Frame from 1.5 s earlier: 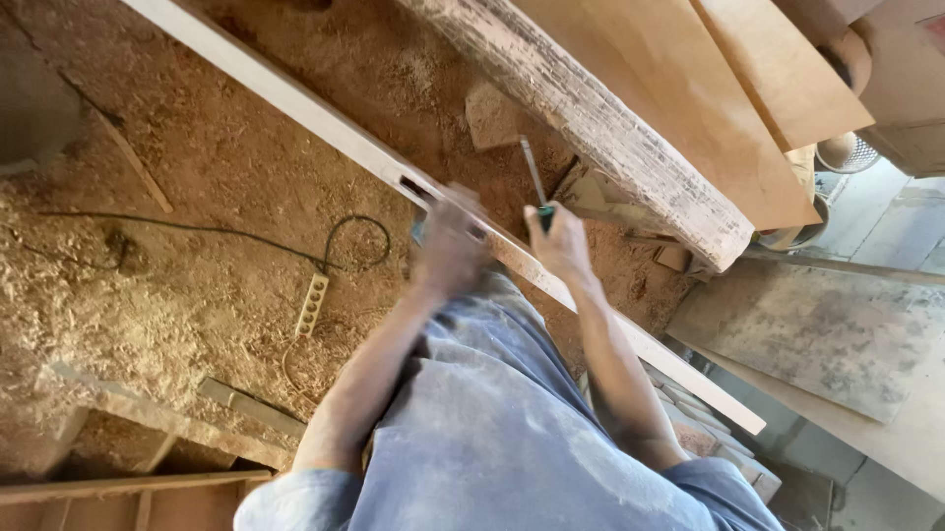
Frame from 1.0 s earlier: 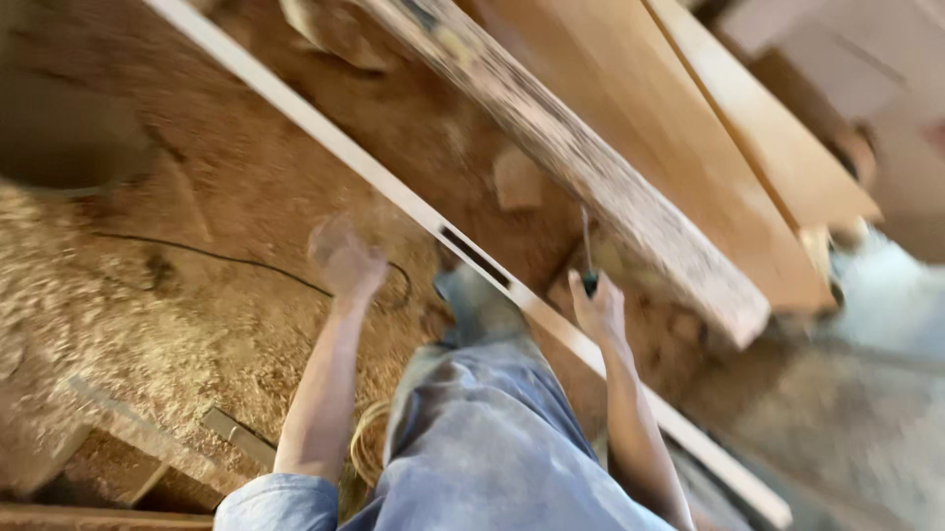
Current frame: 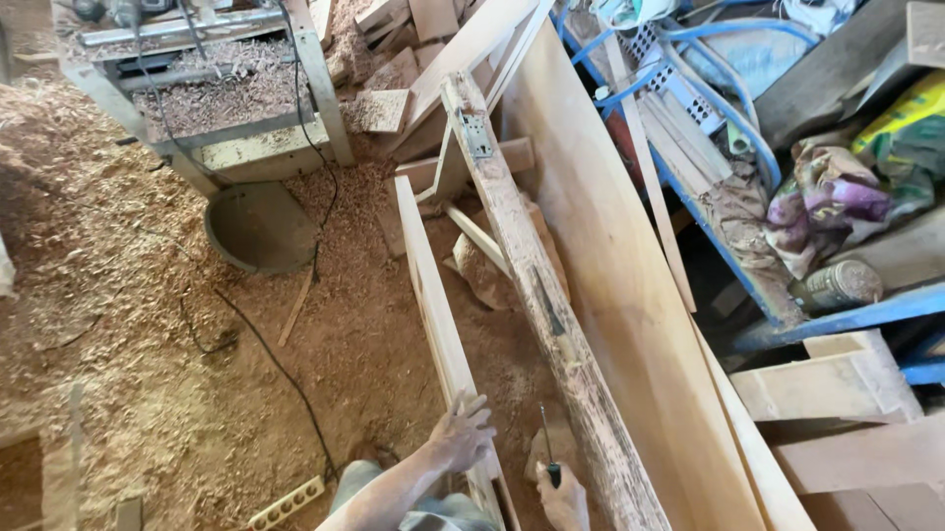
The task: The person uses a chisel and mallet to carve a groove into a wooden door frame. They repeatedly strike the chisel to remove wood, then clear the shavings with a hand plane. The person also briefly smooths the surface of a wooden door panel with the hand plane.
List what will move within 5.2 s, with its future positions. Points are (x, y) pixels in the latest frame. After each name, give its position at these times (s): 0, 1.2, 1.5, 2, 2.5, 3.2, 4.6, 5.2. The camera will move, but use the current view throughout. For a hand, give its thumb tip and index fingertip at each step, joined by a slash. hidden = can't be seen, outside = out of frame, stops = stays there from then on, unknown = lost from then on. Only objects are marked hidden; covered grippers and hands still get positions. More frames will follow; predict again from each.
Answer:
wooden panel door: (470, 428) (463, 417) (452, 371) (436, 304) (432, 304) (443, 347) (431, 289) (419, 278)
green-handled screwdriver: (551, 457) (516, 349) (513, 259) (480, 115) (468, 96) stops
metal mortise lock: (477, 136) (477, 136) (477, 136) (477, 136) (477, 136) (490, 185) (489, 143) (489, 143)
left hand: (486, 450)/(490, 434) (446, 353)/(450, 337) (443, 302)/(438, 291) (427, 252)/(433, 237) (420, 244)/(429, 233) (426, 245)/(426, 240) (352, 173)/(345, 169) (212, 23)/(182, 32)
right hand: (539, 461)/(546, 470) (509, 363)/(511, 376) (503, 277)/(506, 281) (481, 129)/(494, 124) (465, 146)/(493, 134) (487, 184)/(491, 185) (417, 264)/(435, 255) (410, 241)/(423, 243)

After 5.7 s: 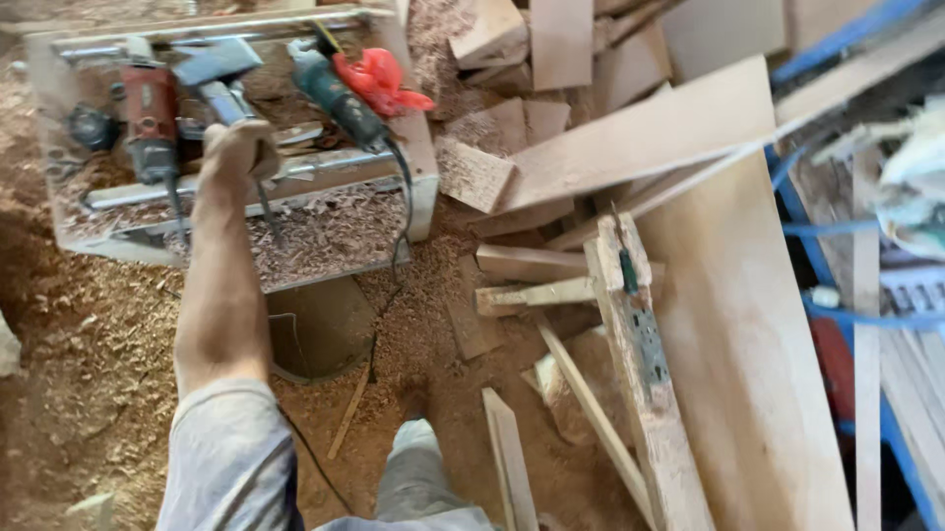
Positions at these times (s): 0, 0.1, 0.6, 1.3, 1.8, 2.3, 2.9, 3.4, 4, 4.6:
wooden panel door: (511, 469) (511, 478) outside outside outside outside outside outside outside outside
short-handled hatchet: (223, 89) (221, 93) (507, 442) outside outside outside outside outside outside outside
wide chisel with brown handle: (266, 207) (306, 258) (513, 527) outside (685, 502) outside stops
left hand: (272, 127)/(269, 135) (273, 161)/(240, 146) (498, 523)/(488, 439) (672, 529)/(658, 522) (648, 481)/(655, 458) outside outside outside outside outside
right hand: (523, 518)/(530, 503) (523, 530)/(527, 514) outside outside outside outside outside outside outside outside

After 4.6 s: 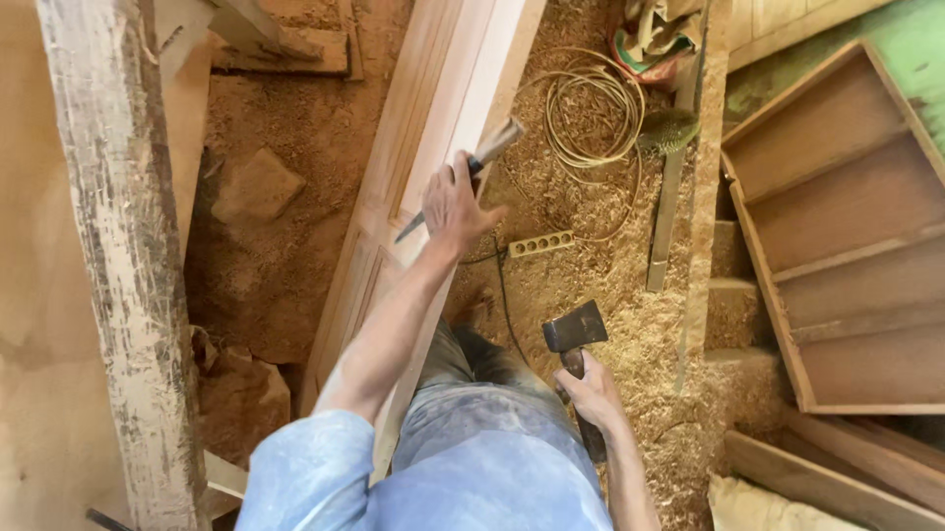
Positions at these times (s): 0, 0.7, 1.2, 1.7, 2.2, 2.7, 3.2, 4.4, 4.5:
wooden panel door: (421, 207) (387, 207) (364, 228) (362, 238) (375, 227) (380, 229) (383, 254) (373, 304) (373, 302)
short-handled hatchet: (576, 351) (590, 330) (515, 164) (465, 56) (457, 29) (469, 33) (449, 63) (470, 137) (473, 135)
narrow chisel with pale handle: (470, 168) (417, 131) (360, 304) (345, 434) (375, 436) (387, 426) (411, 428) (443, 530) outside
left hand: (495, 199)/(456, 151) (439, 176)/(412, 123) (377, 301)/(369, 305) (341, 433)/(329, 424) (384, 435)/(370, 426) (395, 427)/(382, 418) (409, 428)/(401, 426) (442, 517)/(418, 501) (455, 517)/(424, 502)
right hand: (558, 372)/(564, 369) (571, 347)/(576, 347) (491, 167)/(491, 176) (426, 69)/(440, 44) (417, 44)/(436, 15) (422, 34)/(428, 22) (410, 77)/(421, 75) (430, 142)/(432, 126) (432, 140)/(435, 124)

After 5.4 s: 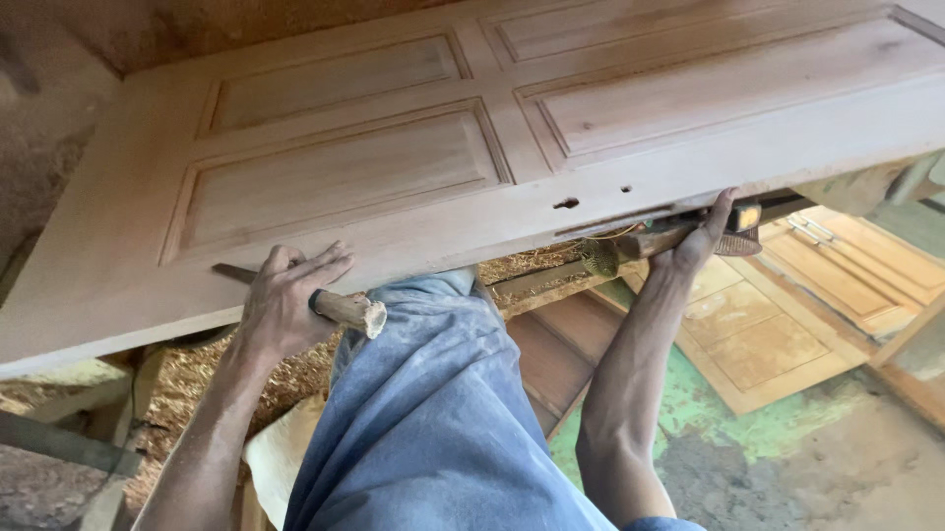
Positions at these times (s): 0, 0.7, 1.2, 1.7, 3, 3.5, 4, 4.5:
wooden panel door: (509, 133) (551, 168) stops
short-handled hatchet: (709, 226) (541, 305) (517, 313) (521, 329) (565, 334) (704, 424) (854, 512) (640, 306)
narrow chisel with pale handle: (310, 299) (585, 191) (825, 145) (808, 85) (792, 179) (813, 185) (797, 223) (831, 99)
left hand: (344, 317)/(349, 261) (628, 186)/(605, 190) (844, 157)/(845, 148) (855, 75)/(799, 89) (818, 202)/(770, 189) (825, 219)/(779, 195) (795, 257)/(753, 234) (886, 89)/(814, 88)
right hand: (731, 192)/(710, 177) (538, 296)/(523, 291) (517, 305)/(506, 297) (522, 319)/(510, 313) (563, 334)/(559, 315) (694, 400)/(689, 390) (900, 457)/(884, 449) (612, 311)/(598, 301)

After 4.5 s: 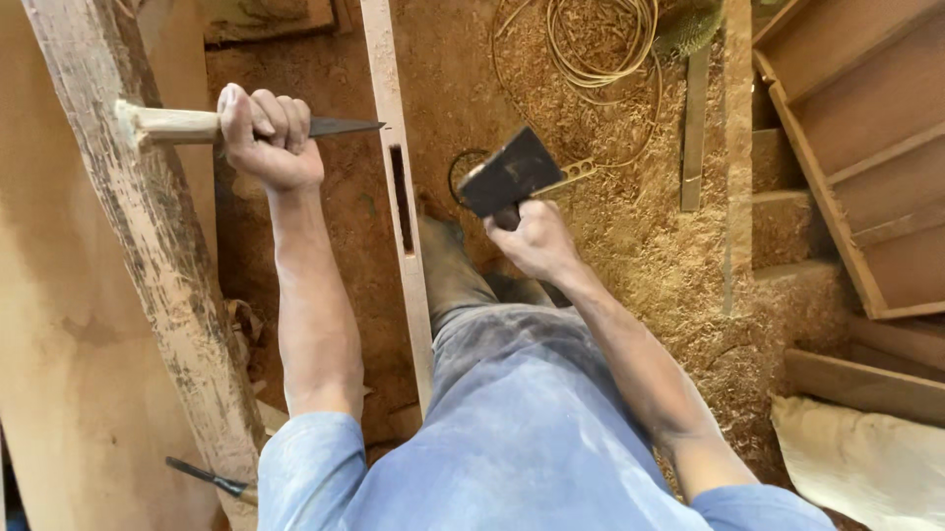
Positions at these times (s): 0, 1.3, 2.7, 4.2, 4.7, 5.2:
short-handled hatchet: (509, 180) (448, 31) (534, 261) (640, 284) (641, 328) (532, 248)
narrow chisel with pale handle: (258, 127) (383, 79) (322, 292) (380, 275) (407, 276) (312, 310)
left hand: (235, 104)/(258, 138) (416, 71)/(392, 110) (314, 272)/(325, 289) (429, 262)/(406, 291) (443, 265)/(418, 289) (335, 294)/(326, 311)
right hand: (489, 227)/(499, 223) (441, 53)/(447, 57) (542, 301)/(550, 290) (521, 308)/(526, 298) (516, 361)/(536, 335) (516, 291)/(519, 291)

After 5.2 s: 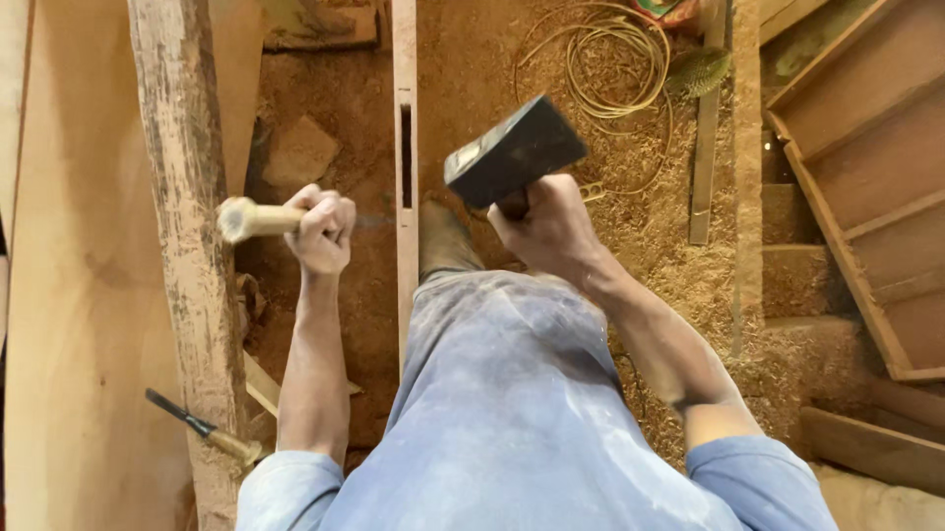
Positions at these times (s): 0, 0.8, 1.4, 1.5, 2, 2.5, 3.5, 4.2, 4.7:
short-handled hatchet: (514, 162) (486, 187) (487, 173) (494, 153) (492, 168) (494, 163) (454, 212) (529, 248) (545, 244)
narrow chisel with pale handle: (307, 220) (340, 202) (315, 214) (321, 211) (340, 207) (337, 205) (386, 227) (367, 105) (370, 101)
left hand: (330, 207)/(321, 226) (367, 189)/(356, 210) (335, 198)/(327, 220) (334, 202)/(326, 224) (364, 195)/(350, 216) (359, 194)/(344, 216) (398, 215)/(416, 224) (391, 100)/(379, 109) (400, 110)/(368, 97)
right hand: (495, 204)/(499, 205) (469, 222)/(474, 213) (474, 210)/(491, 206) (478, 201)/(480, 193) (472, 212)/(476, 206) (472, 202)/(484, 209) (462, 212)/(472, 210) (535, 281)/(545, 276) (540, 273)/(550, 273)

